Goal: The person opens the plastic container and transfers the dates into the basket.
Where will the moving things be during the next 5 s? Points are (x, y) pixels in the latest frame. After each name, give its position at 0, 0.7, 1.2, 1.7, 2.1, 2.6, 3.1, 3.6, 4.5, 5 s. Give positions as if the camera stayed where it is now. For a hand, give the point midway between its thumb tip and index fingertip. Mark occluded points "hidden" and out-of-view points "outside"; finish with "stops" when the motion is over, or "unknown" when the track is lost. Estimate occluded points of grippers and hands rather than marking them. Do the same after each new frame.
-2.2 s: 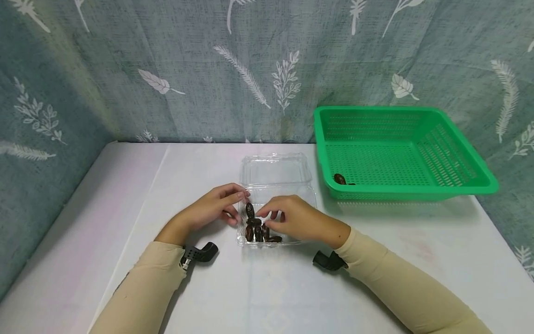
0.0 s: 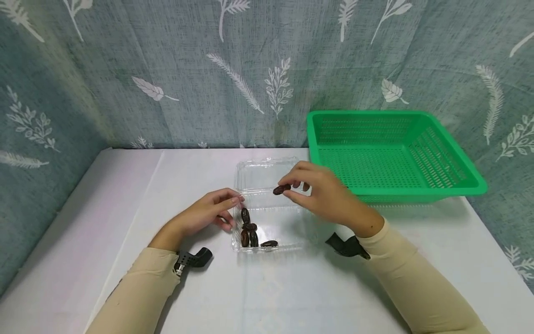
dark brown date: (280, 189) (324, 153) (329, 172) hidden hidden hidden hidden hidden hidden hidden
right hand: (276, 190) (318, 155) (323, 171) (325, 182) (317, 159) (284, 183) (262, 213) (260, 237) (262, 245) (265, 242)

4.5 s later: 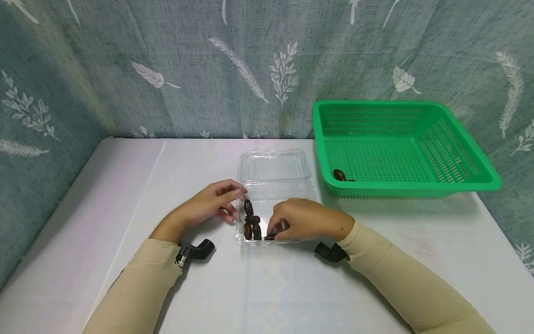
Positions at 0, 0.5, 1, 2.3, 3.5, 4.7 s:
dark brown date: (270, 238) (271, 237) (271, 233) (312, 156) (332, 161) hidden
right hand: (265, 239) (268, 236) (267, 232) (305, 154) (325, 161) (320, 151)

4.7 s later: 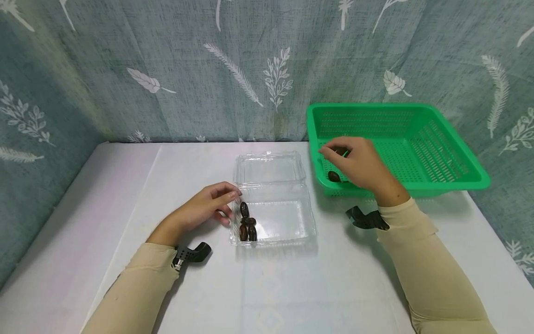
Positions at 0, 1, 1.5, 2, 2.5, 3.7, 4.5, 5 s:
dark brown date: (252, 234) (252, 234) (252, 234) (251, 234) (253, 235) (277, 189) (321, 148) (328, 160)
right hand: (313, 153) (256, 199) (241, 224) (244, 232) (250, 235) (277, 190) (314, 149) (323, 160)

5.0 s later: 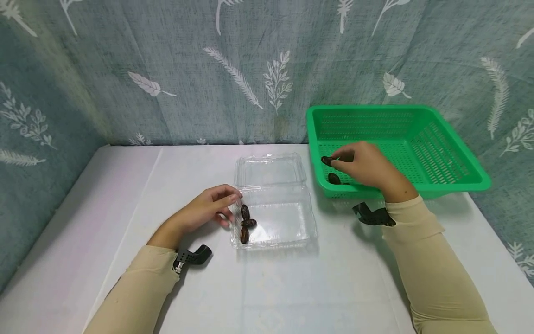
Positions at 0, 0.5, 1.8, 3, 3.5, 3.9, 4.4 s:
right hand: (323, 162) (321, 170) (315, 151) (250, 192) (243, 208) (243, 218) (243, 224)

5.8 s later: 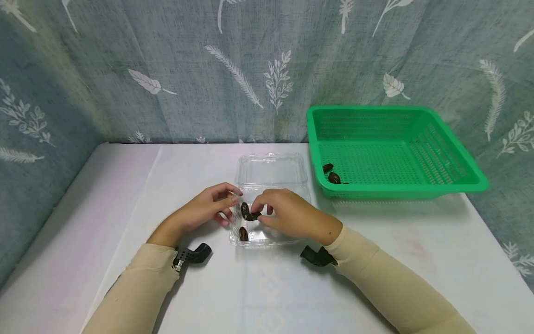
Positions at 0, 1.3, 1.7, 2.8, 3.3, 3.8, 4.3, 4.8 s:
dark brown date: (253, 216) (302, 155) (321, 149) (325, 163) (326, 169) (328, 175) stops
right hand: (249, 217) (298, 158) (315, 151) (318, 165) (317, 162) (323, 157) (308, 145) (270, 176)

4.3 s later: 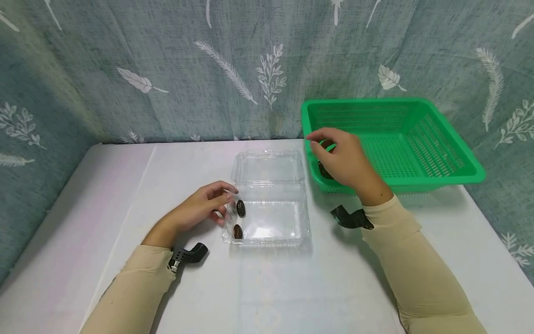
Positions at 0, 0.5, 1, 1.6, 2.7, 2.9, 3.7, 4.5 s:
reddish brown date: (238, 232) (238, 232) (238, 232) (238, 232) (243, 232) (245, 231) (251, 221) (288, 167)
right hand: (302, 141) (263, 174) (246, 196) (232, 220) (235, 229) (238, 229) (242, 220) (280, 166)

